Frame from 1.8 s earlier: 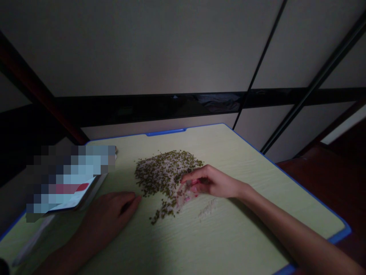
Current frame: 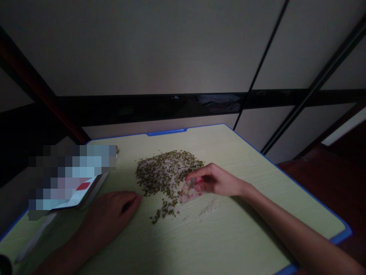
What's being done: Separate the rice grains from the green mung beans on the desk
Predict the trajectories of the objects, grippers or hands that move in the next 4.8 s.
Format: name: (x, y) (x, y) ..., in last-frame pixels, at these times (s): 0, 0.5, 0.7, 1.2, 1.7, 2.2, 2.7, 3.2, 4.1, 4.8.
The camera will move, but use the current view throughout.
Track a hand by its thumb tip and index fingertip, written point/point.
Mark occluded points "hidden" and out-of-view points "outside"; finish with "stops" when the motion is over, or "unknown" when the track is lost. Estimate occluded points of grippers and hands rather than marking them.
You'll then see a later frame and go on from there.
clear pink plastic protractor: (191, 190) (191, 188) (191, 190) (190, 191) (185, 189) (183, 195) (187, 195) (188, 202) (183, 200) (187, 209)
left hand: (141, 198)/(132, 215) (141, 198)/(131, 215) (141, 199)/(131, 215) (138, 193)/(125, 210) (134, 172)/(129, 188) (140, 175)/(130, 189) (142, 175)/(131, 190) stops
right hand: (198, 188)/(185, 186) (196, 188)/(185, 186) (196, 188)/(186, 187) (195, 189)/(184, 185) (188, 188)/(177, 186) (186, 191)/(178, 192) (191, 190)/(182, 189) (191, 196)/(181, 197) (188, 194)/(176, 193) (190, 202)/(179, 203)

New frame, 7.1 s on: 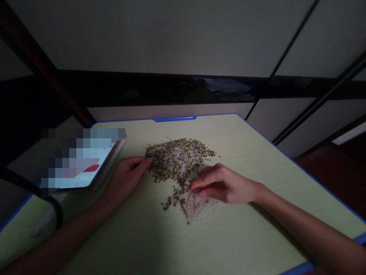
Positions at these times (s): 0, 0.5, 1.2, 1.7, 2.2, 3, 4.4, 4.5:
clear pink plastic protractor: (197, 203) (193, 196) (189, 205) (197, 209) (202, 212) (199, 202) (193, 202) (193, 202)
small bunch of white rice grains: (213, 207) (213, 207) (213, 207) (211, 213) (209, 219) stops
right hand: (200, 196)/(187, 195) (198, 190)/(185, 188) (194, 199)/(180, 198) (200, 202)/(186, 201) (204, 204)/(191, 207) (203, 196)/(190, 198) (197, 196)/(184, 194) (197, 196)/(185, 193)

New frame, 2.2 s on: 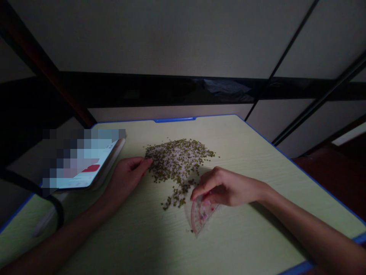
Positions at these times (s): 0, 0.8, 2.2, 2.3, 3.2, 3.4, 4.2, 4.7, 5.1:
clear pink plastic protractor: (202, 212) (199, 202) (193, 202) stops
right hand: (204, 205)/(191, 207) (203, 196)/(190, 198) (197, 196)/(184, 194) (197, 196)/(185, 193) (197, 196)/(185, 194) (197, 196)/(184, 193) (197, 196)/(184, 193) (197, 196)/(184, 193) (199, 198)/(185, 196)

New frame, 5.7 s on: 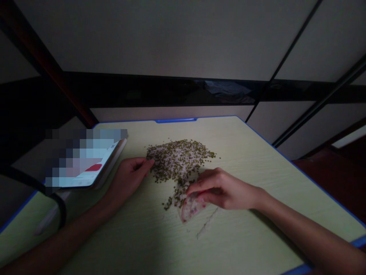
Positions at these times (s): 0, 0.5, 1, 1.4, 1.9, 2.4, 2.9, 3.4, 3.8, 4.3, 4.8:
clear pink plastic protractor: (193, 206) (184, 207) (172, 204) (173, 232) (185, 218) (167, 270) (215, 234) (230, 220) (220, 146) (235, 147) (227, 154)
right hand: (197, 200)/(182, 199) (191, 201)/(178, 201) (181, 202)/(165, 196) (178, 228)/(160, 225) (190, 227)/(173, 207) outside/(162, 251) (216, 231)/(211, 216) (237, 218)/(230, 201) (225, 145)/(219, 134) (235, 144)/(233, 139) (226, 155)/(222, 150)

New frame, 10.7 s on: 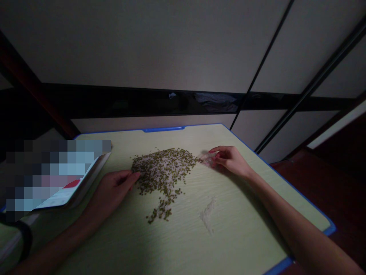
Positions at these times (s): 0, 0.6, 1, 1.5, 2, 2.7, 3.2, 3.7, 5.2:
clear pink plastic protractor: (208, 158) (207, 158) (205, 159) (205, 160) (204, 159) (209, 156) (204, 161) (208, 156) (201, 178)
right hand: (213, 160)/(208, 155) (212, 160)/(207, 155) (211, 161)/(205, 156) (211, 162)/(204, 157) (210, 162)/(204, 156) (216, 155)/(210, 150) (210, 162)/(202, 157) (215, 155)/(209, 149) (206, 178)/(198, 175)

